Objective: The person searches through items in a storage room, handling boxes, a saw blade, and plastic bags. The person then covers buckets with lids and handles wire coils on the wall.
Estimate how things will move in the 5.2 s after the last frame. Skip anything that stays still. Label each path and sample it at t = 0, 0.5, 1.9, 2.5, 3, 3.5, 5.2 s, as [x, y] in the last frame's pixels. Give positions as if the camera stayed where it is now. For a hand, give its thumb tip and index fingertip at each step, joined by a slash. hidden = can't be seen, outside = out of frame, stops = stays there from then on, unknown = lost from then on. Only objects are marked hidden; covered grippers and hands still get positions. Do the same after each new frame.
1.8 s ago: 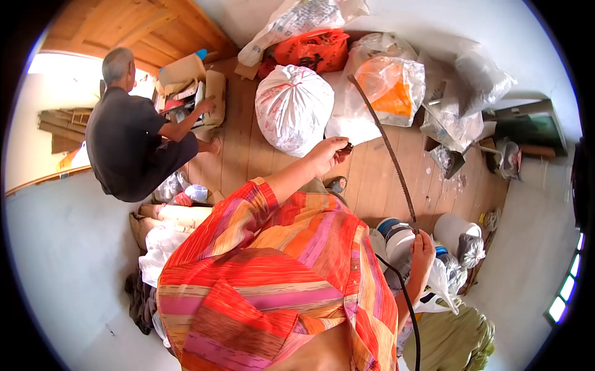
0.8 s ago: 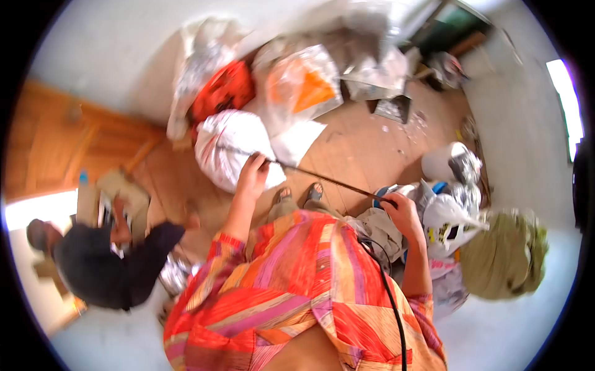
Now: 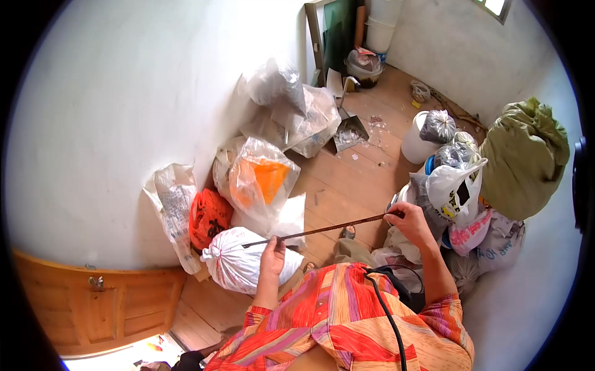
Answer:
long rusty saw blade: [321, 230] [402, 139] [428, 43] [420, 23] [411, 14] [420, 12] hidden
small metal hinge: hidden [349, 171] [387, 60] [413, 41] [414, 29] [406, 25] hidden
left hand: [274, 238]/[274, 238] [348, 171]/[348, 168] [384, 59]/[386, 60] [412, 40]/[412, 41] [413, 28]/[414, 30] [404, 24]/[405, 26] unknown
right hand: [388, 217]/[391, 215] [453, 129]/[451, 130] [444, 39]/[444, 37] [427, 25]/[425, 22] [417, 16]/[416, 14] [422, 12]/[422, 12] unknown

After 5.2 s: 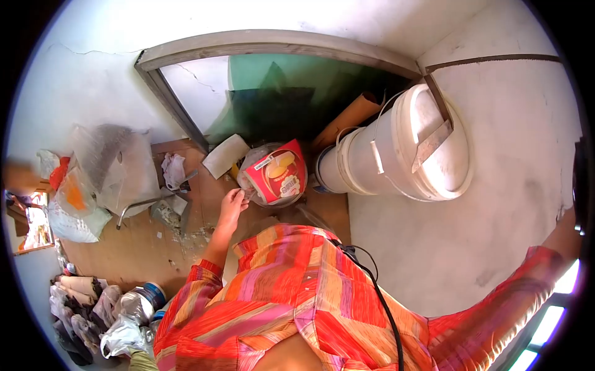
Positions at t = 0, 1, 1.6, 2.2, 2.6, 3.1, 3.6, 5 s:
long rusty saw blade: hidden [456, 47] [431, 66] [424, 68] [422, 71] hidden hidden hidden

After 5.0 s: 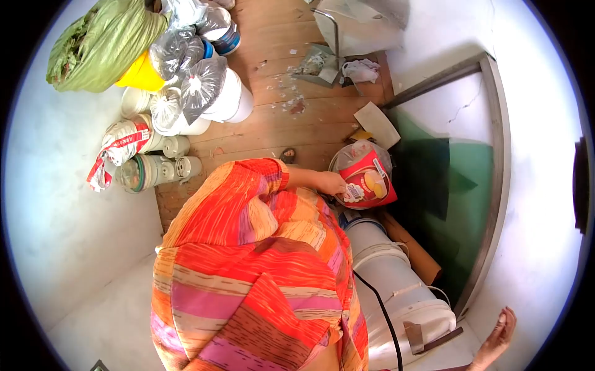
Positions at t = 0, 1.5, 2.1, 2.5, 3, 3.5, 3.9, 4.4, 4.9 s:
left hand: [344, 192]/[340, 195] [268, 189]/[269, 189] [263, 204]/[264, 203] [190, 220]/[192, 216] [229, 217]/[229, 214] [239, 199]/[241, 196] [237, 193]/[240, 189] [241, 203]/[243, 200] [243, 205]/[243, 205]
right hand: [502, 311]/[503, 305] [206, 47]/[204, 53] [156, 121]/[158, 125] [117, 156]/[122, 156] [131, 185]/[136, 183] [137, 183]/[142, 179] [146, 175]/[150, 174] [191, 170]/[194, 170] [228, 171]/[228, 167]

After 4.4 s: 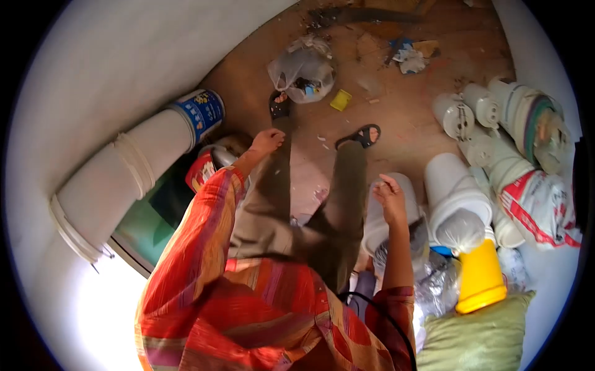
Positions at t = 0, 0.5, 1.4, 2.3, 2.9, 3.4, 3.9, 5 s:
clear plastic bag of small hardware: [302, 70] [302, 70] [305, 71] [296, 68] [278, 101] [277, 125] [289, 127] [339, 136]
left hand: [282, 136]/[284, 138] [307, 89]/[309, 87] [277, 73]/[276, 70] [270, 84]/[277, 71] [231, 141]/[238, 123] [225, 182]/[231, 166] [244, 185]/[252, 173] [325, 205]/[333, 193]
right hand: [382, 182]/[381, 176] [373, 102]/[377, 106] [381, 101]/[383, 103] [307, 100]/[309, 109] [326, 137]/[326, 134] [327, 148]/[332, 127] [346, 143]/[346, 140] [346, 181]/[343, 182]

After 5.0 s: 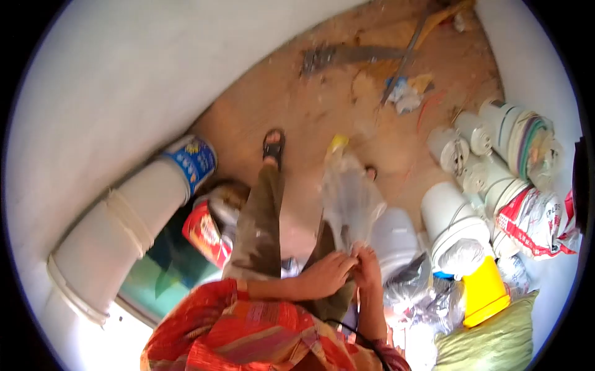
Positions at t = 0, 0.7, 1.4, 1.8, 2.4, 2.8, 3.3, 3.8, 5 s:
clear plastic bag of small hardware: [350, 199] [385, 179] [376, 155] [385, 161] [397, 170] [399, 179] [352, 225] [203, 305] [200, 287]
left hand: [346, 275]/[352, 264] [314, 153]/[311, 154] [319, 124]/[318, 121] [372, 195]/[376, 193] [379, 183]/[378, 171] [381, 164]/[380, 162] [361, 284]/[363, 277] [260, 354]/[256, 349] [197, 295]/[200, 289]
right hand: [360, 245]/[357, 246] [407, 231]/[402, 228] [401, 199]/[400, 193] [401, 204]/[401, 197] [403, 211]/[403, 206] [401, 222]/[399, 218] [374, 275]/[363, 272] [254, 336]/[251, 334] [170, 333]/[185, 351]

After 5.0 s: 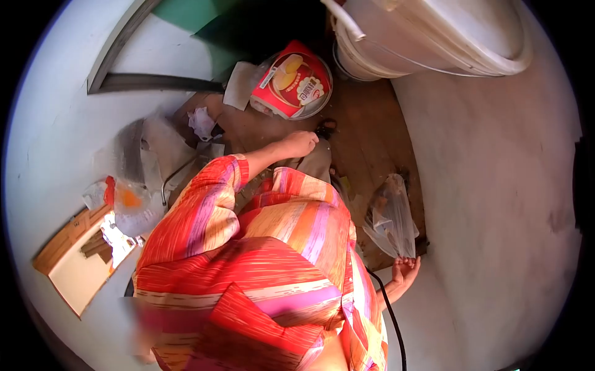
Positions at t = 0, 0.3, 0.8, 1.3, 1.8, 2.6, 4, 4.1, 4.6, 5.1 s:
clear plastic bag of small hardware: [391, 218] [382, 214] [351, 217] [342, 203] [335, 185] [334, 186] [332, 169] [333, 169] [334, 172] [344, 166]
red snack box: [291, 80] [291, 80] [291, 80] [297, 84] [297, 84] [214, 119] [242, 106] stops
maroon sandpaper roll: hidden hidden hidden hidden hidden [287, 65] [302, 60] [308, 62] [266, 68] [274, 138]
left hand: [312, 144]/[314, 143] [284, 170]/[287, 167] [273, 185]/[275, 184] [277, 106]/[273, 106] [273, 100]/[275, 100] [204, 139]/[206, 138] [310, 65]/[314, 58] [312, 63]/[316, 57] [273, 72]/[274, 71] [274, 137]/[280, 141]
right hand: [420, 256]/[413, 264] [410, 244]/[404, 250] [371, 246]/[374, 245] [369, 236]/[364, 240] [359, 219]/[354, 219] [359, 216]/[355, 219] [351, 209]/[348, 210] [351, 210]/[348, 210] [352, 207]/[349, 208] [361, 193]/[358, 193]

